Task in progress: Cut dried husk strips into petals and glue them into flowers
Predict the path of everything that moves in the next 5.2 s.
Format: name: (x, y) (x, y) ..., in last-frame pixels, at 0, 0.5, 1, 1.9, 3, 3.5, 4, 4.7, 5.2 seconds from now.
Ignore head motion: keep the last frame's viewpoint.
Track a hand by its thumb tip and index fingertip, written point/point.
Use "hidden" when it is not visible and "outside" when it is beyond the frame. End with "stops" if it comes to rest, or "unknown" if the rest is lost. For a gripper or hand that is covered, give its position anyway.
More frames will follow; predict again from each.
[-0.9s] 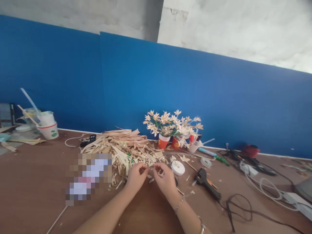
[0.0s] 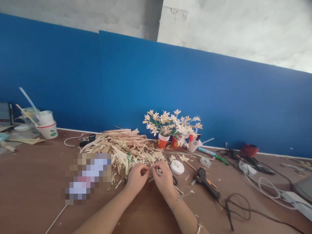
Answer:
right hand: (156, 169)/(153, 169) (156, 169)/(153, 170) (156, 167)/(154, 162) (156, 166)/(156, 171) (156, 166)/(156, 171) (156, 166)/(155, 171) (155, 167)/(154, 172) (156, 166)/(156, 171) (161, 161)/(159, 163)

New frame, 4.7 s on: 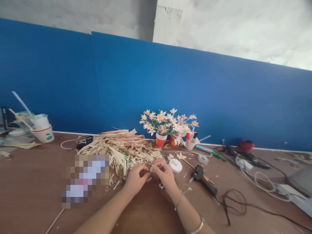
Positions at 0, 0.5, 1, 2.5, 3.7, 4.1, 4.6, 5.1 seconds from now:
black hot glue gun: (203, 179) (203, 179) (199, 175) (159, 174) (159, 175) (159, 174) (160, 174) (165, 172)
right hand: (153, 166)/(154, 170) (158, 161)/(157, 162) (208, 181)/(205, 175) (162, 178)/(161, 177) stops

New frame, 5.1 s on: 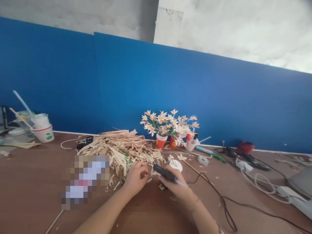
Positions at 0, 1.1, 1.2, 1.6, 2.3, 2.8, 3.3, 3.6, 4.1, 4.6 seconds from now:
black hot glue gun: (165, 174) (205, 180) stops
small unfinished husk flower: (151, 171) (144, 166) (144, 166) (144, 163) (147, 166) stops
small cut husk petal: (146, 176) (146, 176) (146, 176) (149, 166) (149, 167) (148, 167) (148, 167) (148, 167) (148, 167) hidden
left hand: (148, 174)/(149, 176) (144, 166)/(143, 168) (144, 166)/(143, 169) (146, 167)/(145, 169) (148, 169)/(146, 171) (149, 170)/(147, 172) (149, 170)/(147, 172) (149, 170)/(147, 172) (149, 170)/(147, 172) (148, 169)/(146, 169)
right hand: (161, 178)/(163, 180) (149, 176)/(150, 176) (150, 176)/(149, 177) (154, 168)/(149, 167) (152, 169)/(150, 164) stops

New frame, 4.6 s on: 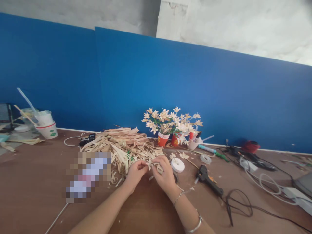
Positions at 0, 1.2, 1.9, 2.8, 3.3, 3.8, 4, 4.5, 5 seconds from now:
right hand: (156, 166)/(153, 163) (155, 168)/(150, 170) (153, 170)/(150, 169) (154, 164)/(154, 170) (154, 167)/(153, 170) (154, 168)/(153, 170) (153, 167)/(152, 170) (154, 165)/(152, 168) (154, 165)/(154, 170)

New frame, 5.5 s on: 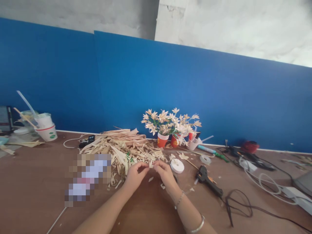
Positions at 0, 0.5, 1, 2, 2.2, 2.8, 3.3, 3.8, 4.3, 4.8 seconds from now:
black hot glue gun: (208, 180) (206, 180) (210, 171) (159, 176) stops
right hand: (154, 165)/(154, 171) (204, 174)/(203, 175) (209, 176)/(209, 174) (162, 181)/(161, 179) stops

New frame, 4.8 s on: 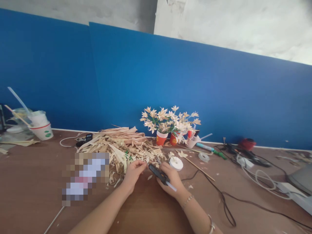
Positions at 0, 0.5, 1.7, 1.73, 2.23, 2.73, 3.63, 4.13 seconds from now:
black hot glue gun: (158, 174) (158, 174) (159, 174) (159, 174) (158, 174) (159, 175) (165, 168) (193, 177)
right hand: (161, 178)/(161, 177) (161, 178)/(161, 178) (161, 178)/(161, 178) (161, 178)/(161, 178) (160, 178)/(161, 178) (161, 178)/(161, 178) (160, 169)/(164, 174) (198, 186)/(193, 179)

